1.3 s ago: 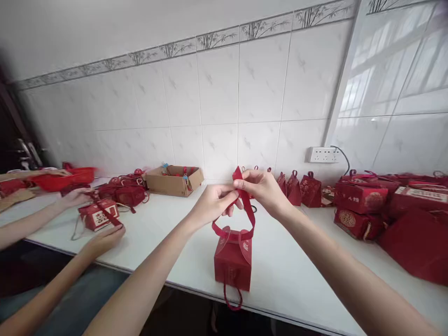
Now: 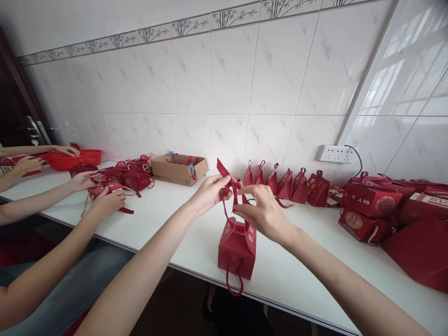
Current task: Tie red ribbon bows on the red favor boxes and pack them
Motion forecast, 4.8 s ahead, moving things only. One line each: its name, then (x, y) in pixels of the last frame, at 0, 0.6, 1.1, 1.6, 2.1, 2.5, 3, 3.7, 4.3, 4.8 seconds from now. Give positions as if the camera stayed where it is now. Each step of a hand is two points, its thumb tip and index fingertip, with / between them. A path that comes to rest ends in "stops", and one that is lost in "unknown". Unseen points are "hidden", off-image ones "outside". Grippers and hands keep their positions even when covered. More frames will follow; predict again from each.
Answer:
red favor box with cord handle: (237, 249) (237, 249) (237, 249) (237, 249) (237, 249) (237, 249) (238, 248) (223, 244) (223, 250) (223, 250)
red satin ribbon: (232, 185) (240, 192) (242, 219) (241, 227) (240, 232) (240, 230) (239, 232) (223, 233) (221, 234) (220, 234)
left hand: (234, 176)/(236, 184) (239, 187)/(244, 194) (211, 203)/(211, 206) (199, 219)/(197, 222) (193, 233)/(183, 235) (230, 225)/(232, 239) (226, 227)/(219, 236) (203, 229)/(195, 239) (199, 234)/(196, 248) (205, 232)/(197, 244)
right hand: (236, 210)/(235, 212) (244, 198)/(239, 204) (297, 215)/(291, 215) (306, 238)/(311, 239) (312, 251)/(313, 246) (256, 229)/(265, 252) (266, 239)/(271, 257) (247, 234)/(255, 249) (240, 237)/(244, 252) (228, 231)/(238, 244)

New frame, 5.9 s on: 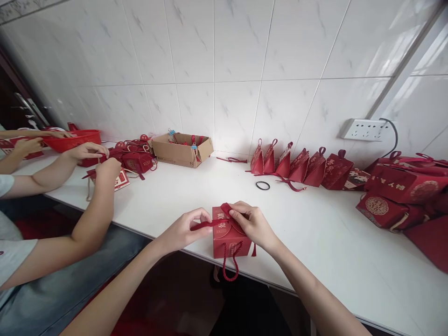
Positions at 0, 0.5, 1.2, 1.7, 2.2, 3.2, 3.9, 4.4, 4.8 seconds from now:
red favor box with cord handle: (231, 233) (231, 233) (229, 235) (231, 237) (234, 238) (234, 237) (236, 239) (240, 226) (238, 225)
red satin ribbon: (226, 213) (226, 217) (225, 212) (228, 213) (232, 217) (233, 220) (236, 224) (238, 208) (236, 213)
left hand: (213, 227)/(210, 226) (223, 207)/(228, 218) (226, 210)/(225, 211) (228, 210)/(231, 218) (233, 212)/(236, 219) (220, 215)/(220, 227) (214, 221)/(212, 217) (215, 212)/(203, 193) (233, 224)/(219, 200)
right hand: (229, 209)/(222, 217) (229, 214)/(225, 212) (229, 213)/(236, 211) (233, 213)/(234, 212) (243, 212)/(237, 211) (251, 220)/(247, 224) (259, 228)/(254, 232) (241, 243)/(239, 244) (248, 235)/(248, 198)

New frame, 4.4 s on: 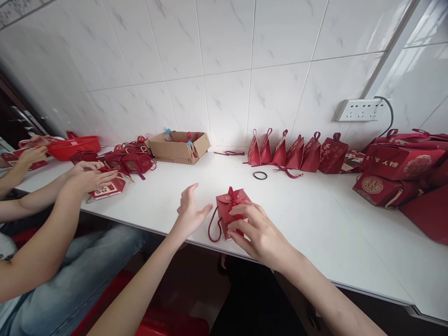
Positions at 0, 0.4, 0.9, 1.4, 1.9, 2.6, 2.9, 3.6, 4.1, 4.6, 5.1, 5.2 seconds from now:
red favor box with cord handle: (233, 213) (234, 214) (219, 218) (217, 217) (218, 219) (214, 217) (219, 219) (218, 218) (217, 218) (216, 217) (219, 215) (222, 216)
red satin ribbon: (231, 197) (232, 203) (218, 205) (213, 203) (212, 207) (213, 206) (218, 204) (216, 206) (216, 205) (215, 205) (219, 204) (221, 205)
left hand: (212, 203)/(199, 187) (229, 213)/(215, 192) (204, 197)/(203, 195) (205, 201)/(202, 208) (206, 212)/(208, 209) (199, 190)/(201, 193) (223, 202)/(223, 203) (220, 199)/(218, 199) (212, 196)/(208, 205) (205, 196)/(202, 209) (204, 199)/(202, 211) (204, 197)/(205, 210)
right hand: (235, 228)/(233, 230) (244, 222)/(243, 188) (237, 200)/(240, 201) (219, 200)/(217, 200) (219, 202)/(216, 204) (240, 198)/(243, 201) (234, 201)/(242, 218) (222, 226)/(235, 247) (224, 198)/(234, 206) (226, 198)/(236, 208) (232, 196)/(240, 208) (236, 196)/(243, 209)

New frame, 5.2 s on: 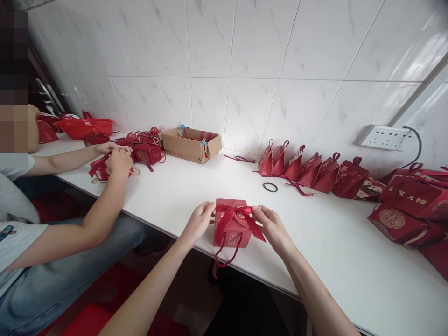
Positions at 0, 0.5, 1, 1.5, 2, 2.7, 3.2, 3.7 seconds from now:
red favor box with cord handle: (232, 223) (233, 223) (231, 228) (231, 227) (279, 189) (287, 196) (290, 196) (291, 199)
red satin ribbon: (234, 212) (235, 212) (234, 216) (234, 215) (279, 186) (291, 197) stops
left hand: (216, 200)/(214, 213) (222, 205)/(219, 209) (226, 200)/(219, 206) (226, 202)/(224, 202) (273, 176)/(261, 168) (285, 194)/(277, 180) (277, 186)/(271, 191) (278, 188)/(273, 192)
right hand: (251, 205)/(255, 219) (251, 226)/(249, 228) (249, 251)/(253, 252) (232, 245)/(244, 201) (279, 204)/(291, 178) (318, 198)/(308, 193) (309, 193)/(308, 202) (289, 218)/(306, 182)

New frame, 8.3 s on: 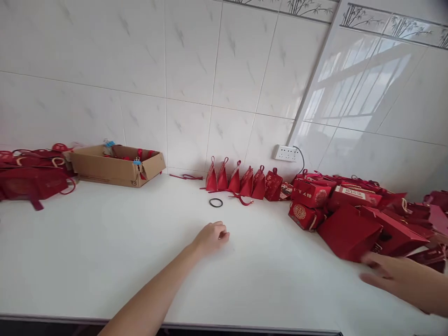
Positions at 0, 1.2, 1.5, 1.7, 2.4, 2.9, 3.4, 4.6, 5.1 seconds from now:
red favor box with pinkish-red bow: hidden (245, 205) (227, 234) (229, 234) (234, 247) (236, 249) (234, 249) (225, 247) (229, 250)
left hand: (226, 233)/(218, 239) (213, 207)/(214, 211) (214, 205)/(216, 212) (215, 205)/(216, 210) (223, 224)/(204, 234) (229, 235)/(213, 249) (219, 232)/(210, 237) (223, 240)/(221, 235) (222, 235)/(218, 237)

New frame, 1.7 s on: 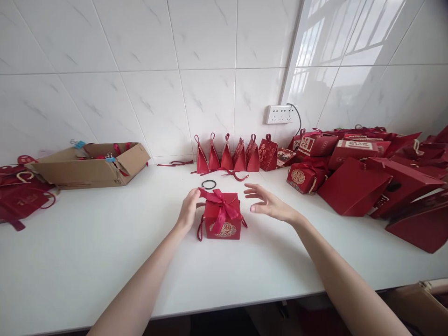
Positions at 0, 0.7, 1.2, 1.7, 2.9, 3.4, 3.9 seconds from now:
red favor box with pinkish-red bow: (222, 217) (226, 231) (227, 233) (225, 234) (214, 234) (219, 237) (224, 237)
left hand: (201, 190)/(206, 194) (209, 211)/(190, 224) (217, 220)/(202, 238) (207, 219)/(196, 227) (208, 228)/(211, 221) (208, 223)/(208, 224) (209, 219)/(200, 224)
right hand: (245, 208)/(242, 186) (235, 189)/(237, 202) (234, 202)/(246, 213) (233, 207)/(243, 217) unknown

